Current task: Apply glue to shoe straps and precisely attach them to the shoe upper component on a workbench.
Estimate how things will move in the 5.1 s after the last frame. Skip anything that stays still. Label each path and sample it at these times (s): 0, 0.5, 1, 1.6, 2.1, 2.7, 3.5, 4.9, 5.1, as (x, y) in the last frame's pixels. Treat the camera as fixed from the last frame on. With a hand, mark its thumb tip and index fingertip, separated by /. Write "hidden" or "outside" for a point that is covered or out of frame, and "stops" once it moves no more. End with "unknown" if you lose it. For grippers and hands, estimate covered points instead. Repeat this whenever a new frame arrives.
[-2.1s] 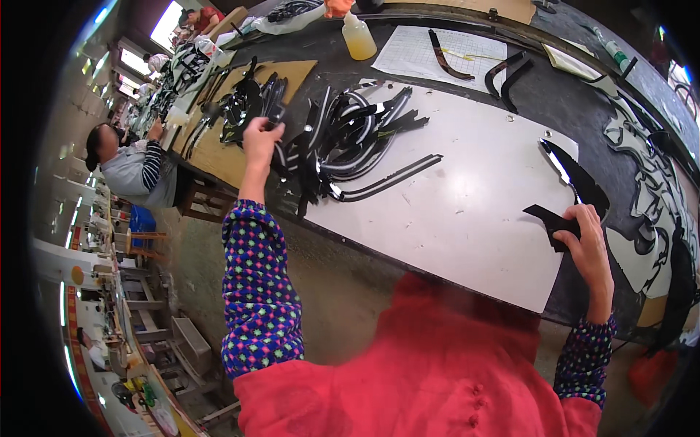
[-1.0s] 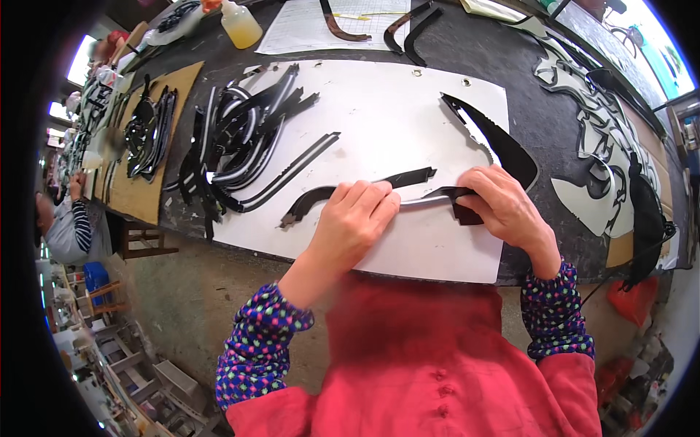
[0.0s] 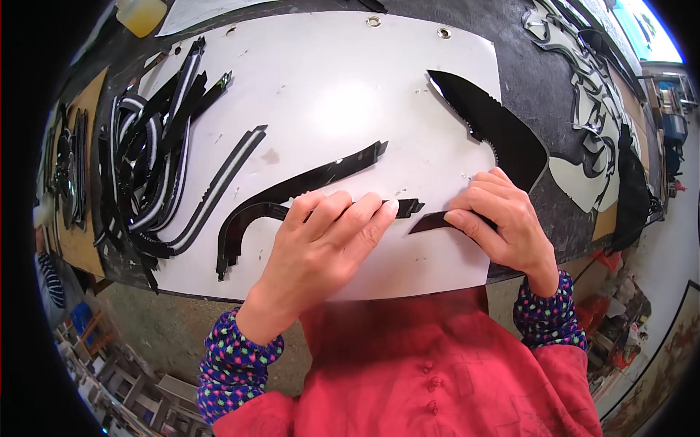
right hand: (450, 218)/(459, 217) (445, 208)/(454, 209) (445, 204)/(457, 207) stops

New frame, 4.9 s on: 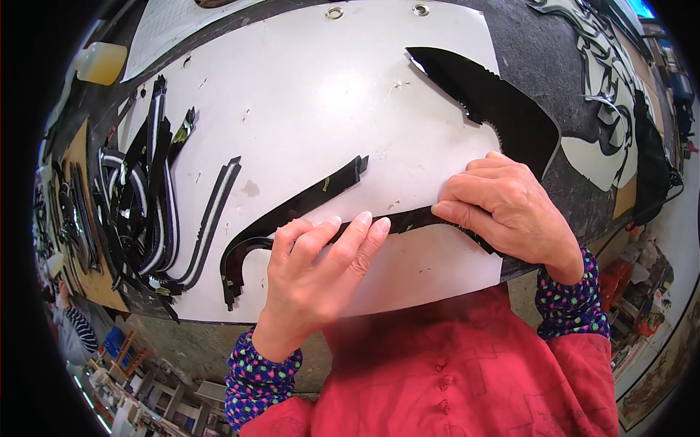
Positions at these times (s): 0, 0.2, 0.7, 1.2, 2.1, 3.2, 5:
glossy black shoe upper piece: hidden (527, 127) (528, 128) (529, 128) (531, 131) (521, 144) (60, 187)
curved black shoe strap: hidden (306, 237) (308, 237) (307, 234) (306, 233) (277, 223) hidden

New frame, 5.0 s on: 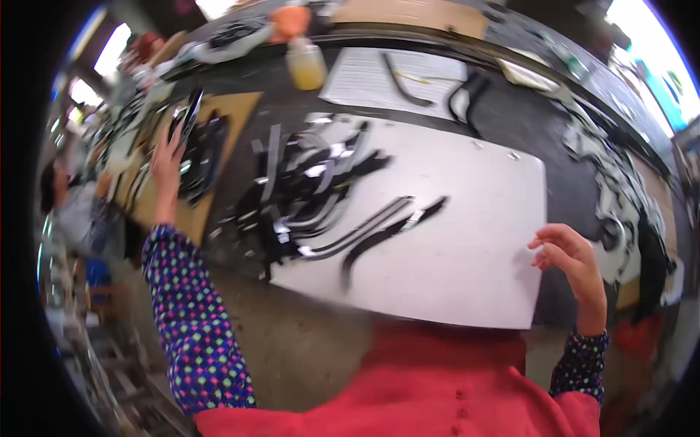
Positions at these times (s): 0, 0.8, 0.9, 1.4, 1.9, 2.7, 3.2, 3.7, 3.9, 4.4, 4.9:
curved black shoe strap: (383, 234) (378, 226) (400, 224) (404, 245) (409, 254) (407, 270) (402, 282) stops
glossy black shoe upper piece with pale backing: (612, 260) (612, 260) (612, 260) (601, 259) (550, 261) (540, 219) stops
left hand: (179, 145)/(177, 125) (414, 235)/(430, 213) (413, 235)/(432, 215) (432, 259)/(458, 243) (453, 273)/(471, 256) (448, 277)/(463, 264) (443, 284)/(458, 272) stops
right hand: (548, 248)/(540, 235) (453, 223)/(449, 212) (485, 240)/(481, 230) (619, 227)/(623, 213) (545, 279)/(528, 228) (521, 310)/(516, 270) (497, 285)/(498, 274) (502, 279)/(505, 276) stops

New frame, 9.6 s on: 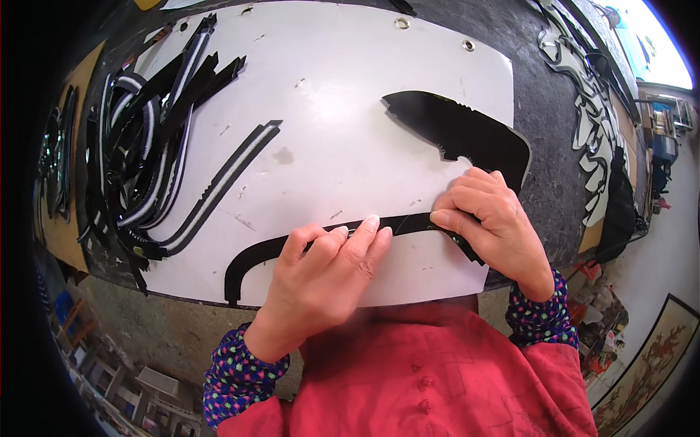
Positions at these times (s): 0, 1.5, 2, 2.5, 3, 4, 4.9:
curved black shoe strap: (304, 238) (309, 236) (306, 236) (307, 234) (299, 232) (297, 223) hidden
glossy black shoe upper piece with pale backing: (501, 149) (502, 150) (504, 151) (505, 152) (510, 136) (509, 146) hidden
left hand: (359, 254)/(378, 231) (355, 251)/(393, 227) (361, 248)/(389, 221) (362, 246)/(397, 211) (347, 242)/(384, 207) (299, 238)/(324, 209) unknown
right hand: (436, 218)/(448, 219) (431, 216)/(445, 216) (431, 216)/(447, 216) (427, 214)/(443, 213) (452, 197)/(461, 162) (427, 119)/(448, 77) (555, 160)/(547, 143)

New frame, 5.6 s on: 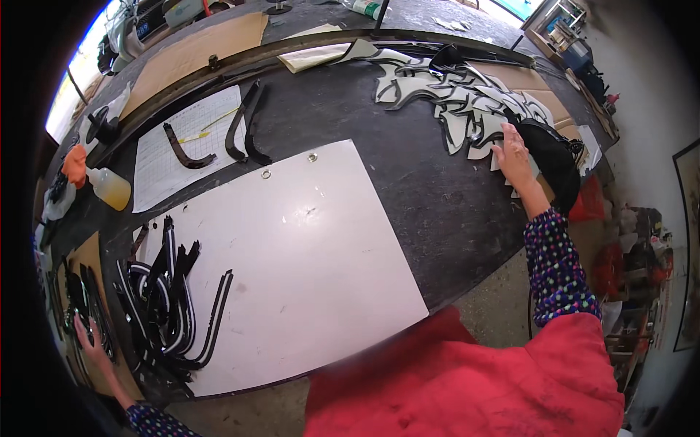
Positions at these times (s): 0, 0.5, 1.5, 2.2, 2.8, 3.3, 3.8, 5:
curved black strap with striped underside: (215, 322) (215, 322) (272, 322) (281, 323) stops
glossy black shoe upper piece: hidden hidden (407, 267) (387, 235) (390, 228) (392, 228) (396, 227) (402, 224)
left hand: (89, 322)/(77, 310) (219, 310)/(197, 286) (296, 328)/(299, 312) (324, 334)/(329, 315) (329, 333)/(335, 312) stops
right hand: (494, 143)/(503, 123) (497, 134)/(489, 119) (391, 267)/(378, 259) (380, 311)/(377, 305) (374, 298)/(380, 297) stops

